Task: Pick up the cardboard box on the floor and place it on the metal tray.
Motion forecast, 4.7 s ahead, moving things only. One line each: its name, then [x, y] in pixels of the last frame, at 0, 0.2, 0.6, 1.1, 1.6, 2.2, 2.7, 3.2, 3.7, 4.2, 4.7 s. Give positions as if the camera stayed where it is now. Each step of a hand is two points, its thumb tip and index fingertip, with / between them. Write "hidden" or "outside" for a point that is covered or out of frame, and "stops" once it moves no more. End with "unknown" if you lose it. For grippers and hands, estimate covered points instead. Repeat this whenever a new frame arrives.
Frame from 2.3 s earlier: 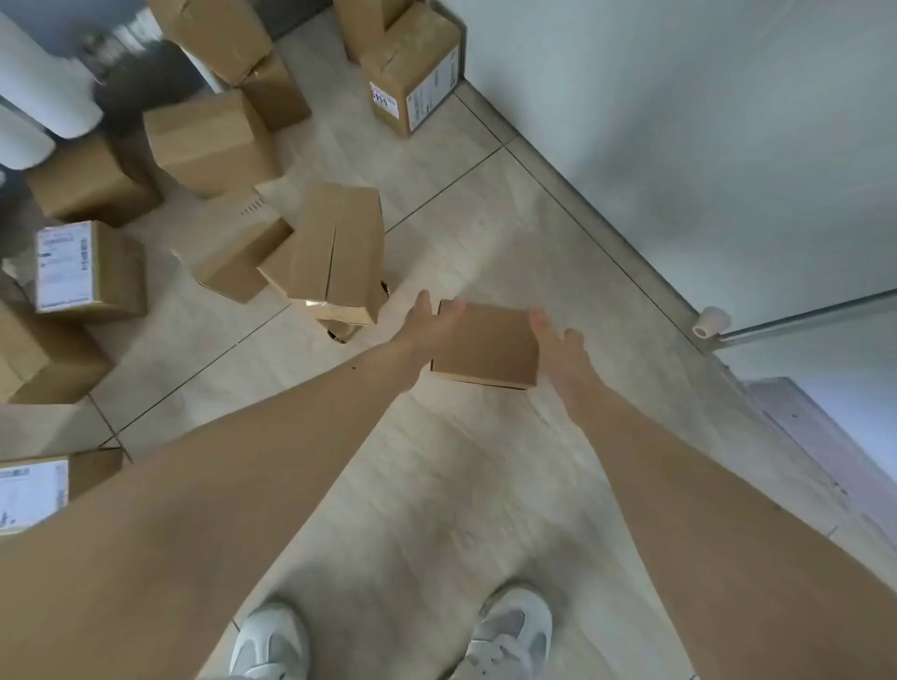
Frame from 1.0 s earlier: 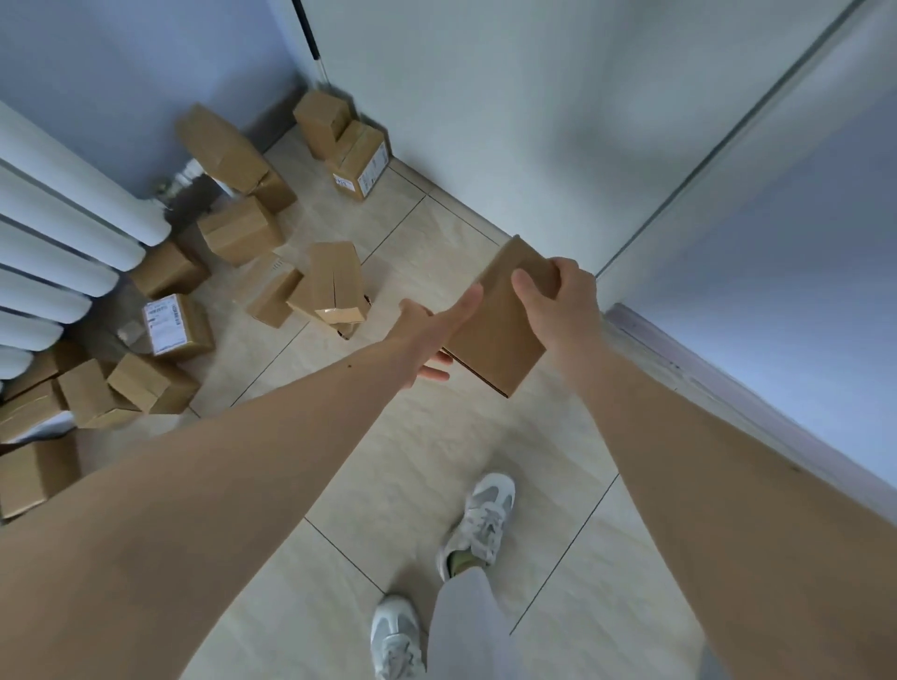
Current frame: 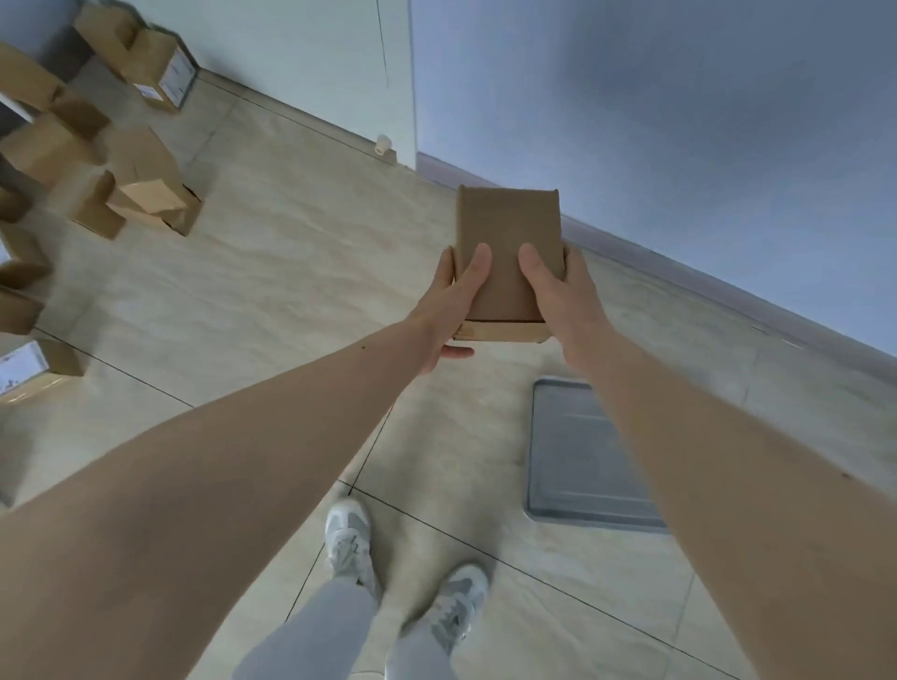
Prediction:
small brown cardboard box: [507, 261] [589, 305] [648, 381] [612, 413] [576, 422] [573, 429] [572, 427] [573, 428] [576, 434] [585, 447] [585, 447]
left hand: [494, 242]/[470, 244] [572, 289]/[532, 285] [635, 374]/[604, 371] [603, 402]/[585, 388] [570, 403]/[555, 397] [564, 407]/[553, 398] [560, 410]/[547, 401] [562, 410]/[548, 390] [555, 404]/[530, 396] [548, 389]/[521, 388] [431, 308]/[440, 348]
right hand: [518, 246]/[539, 245] [603, 286]/[613, 282] [661, 366]/[661, 362] [622, 395]/[623, 392] [592, 403]/[591, 401] [586, 410]/[586, 408] [585, 412]/[586, 410] [585, 412]/[586, 411] [597, 404]/[604, 398] [588, 389]/[596, 374] [500, 283]/[510, 261]

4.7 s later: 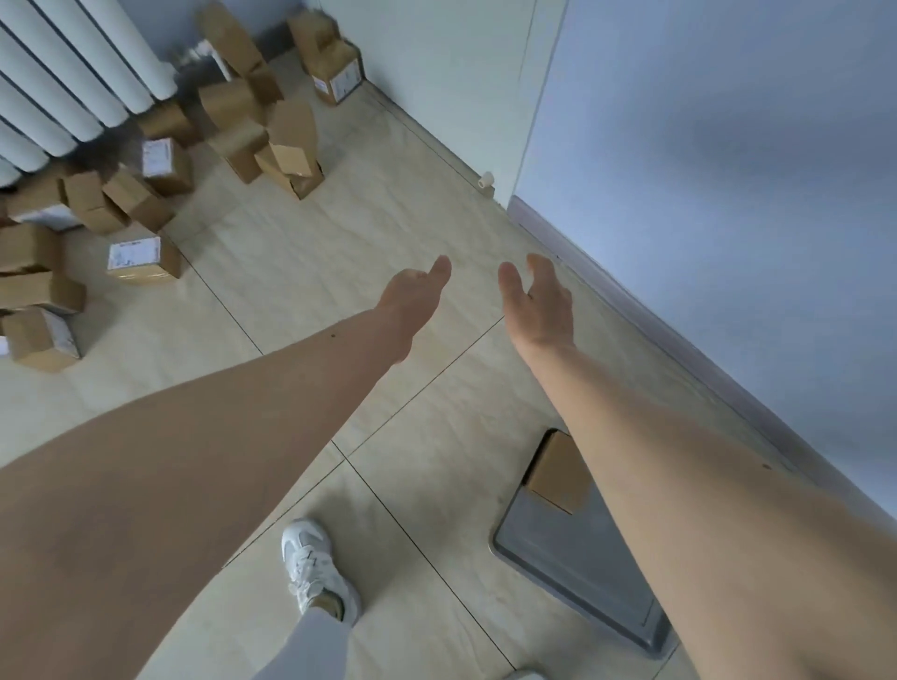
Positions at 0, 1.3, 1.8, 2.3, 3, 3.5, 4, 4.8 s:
taped brown cardboard box: [292, 136] [292, 136] [292, 136] [289, 127] [286, 99] [284, 32] outside [366, 52]
left hand: [444, 257]/[439, 290] outside/[187, 23] [220, 69]/[229, 85] [247, 95]/[266, 124] [252, 64]/[275, 94] outside/[259, 23] outside outside/[359, 16]
right hand: [508, 257]/[527, 250] outside [255, 63]/[295, 63] [267, 103]/[308, 102] [267, 65]/[298, 73] outside/[297, 7] outside outside/[389, 29]

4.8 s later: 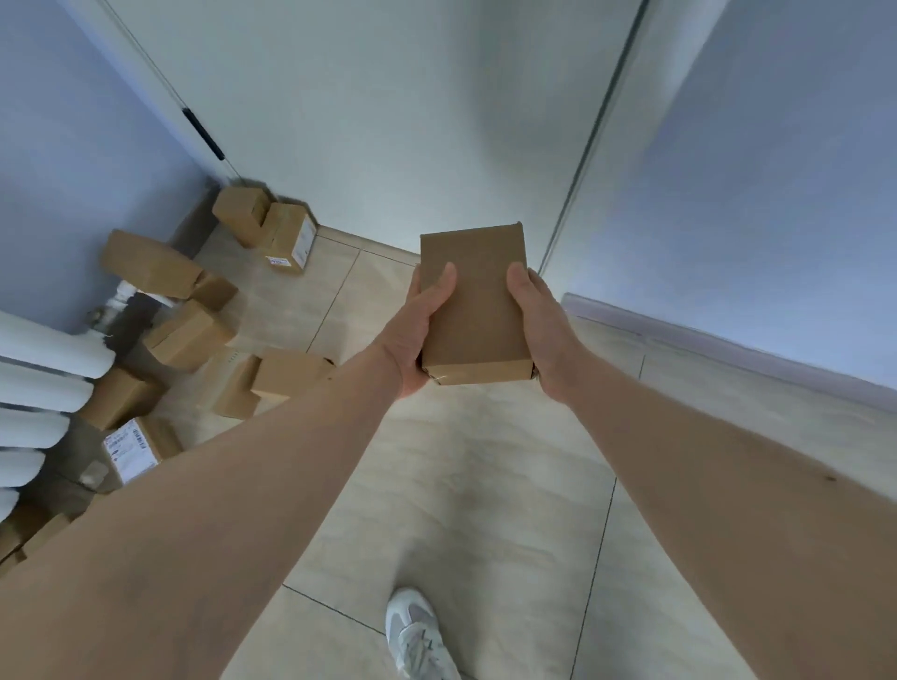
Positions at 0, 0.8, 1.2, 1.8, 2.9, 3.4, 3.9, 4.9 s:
taped brown cardboard box: [475, 303] outside outside outside outside outside outside outside
left hand: [462, 267]/[461, 272] outside outside outside outside/[884, 573] outside/[867, 570] outside/[870, 573] outside/[878, 583]
right hand: [506, 260]/[501, 266] outside outside outside outside outside outside outside

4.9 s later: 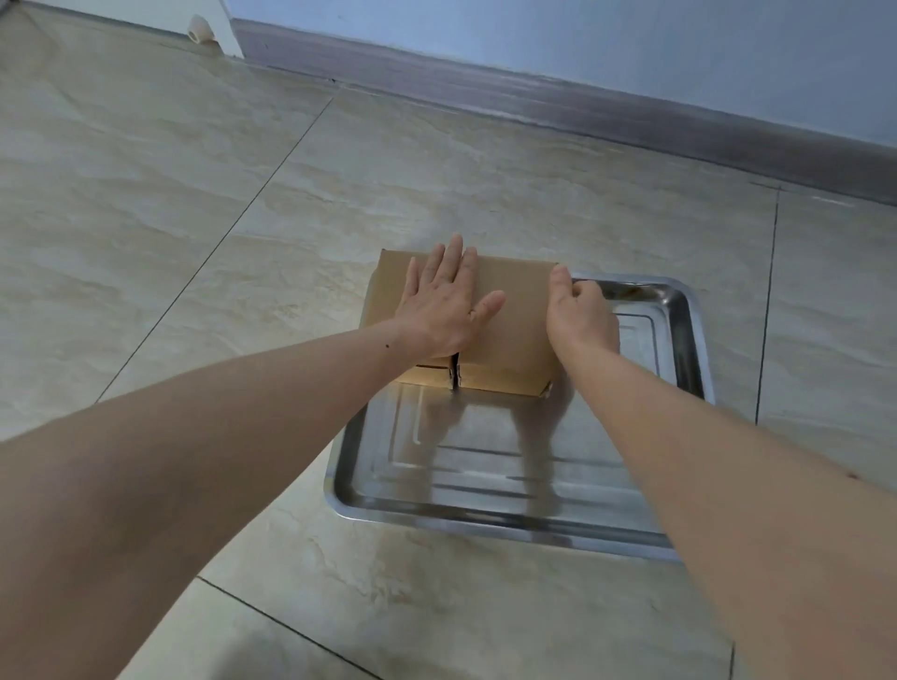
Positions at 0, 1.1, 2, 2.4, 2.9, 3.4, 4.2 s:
taped brown cardboard box: [509, 325] [527, 371] stops

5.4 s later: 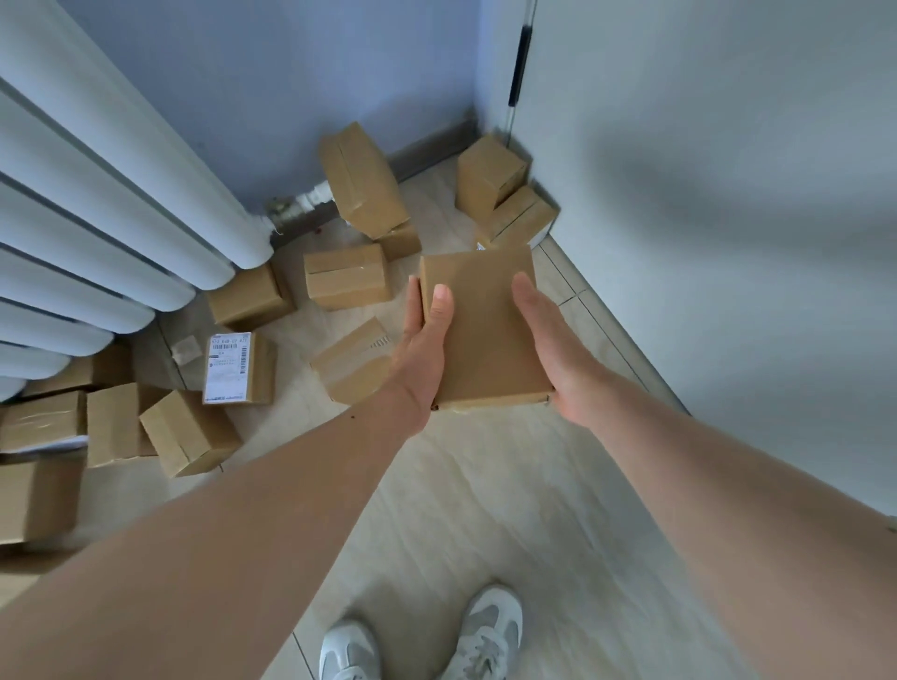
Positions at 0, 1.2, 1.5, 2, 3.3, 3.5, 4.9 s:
brown cardboard box with torn corners: [484, 328] outside hidden hidden hidden outside outside
left hand: [452, 276]/[429, 265] outside unknown

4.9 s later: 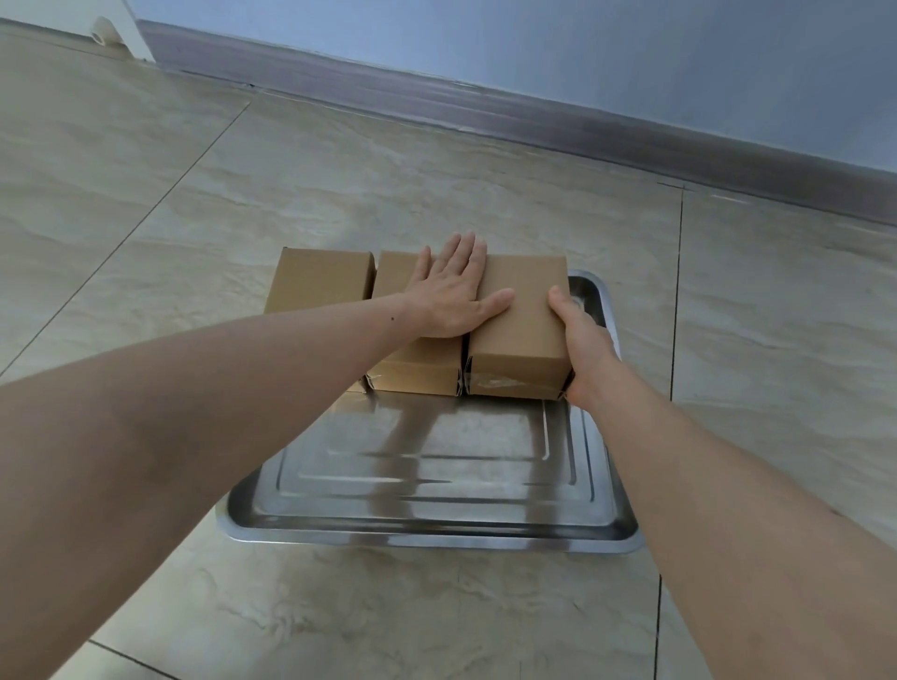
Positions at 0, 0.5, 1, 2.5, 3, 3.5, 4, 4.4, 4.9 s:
brown cardboard box with torn corners: [519, 325] [516, 325] [514, 328] [516, 259] [516, 259] hidden hidden hidden hidden
right hand: [540, 288]/[536, 313] [544, 293]/[540, 316] [557, 280]/[557, 320] unknown

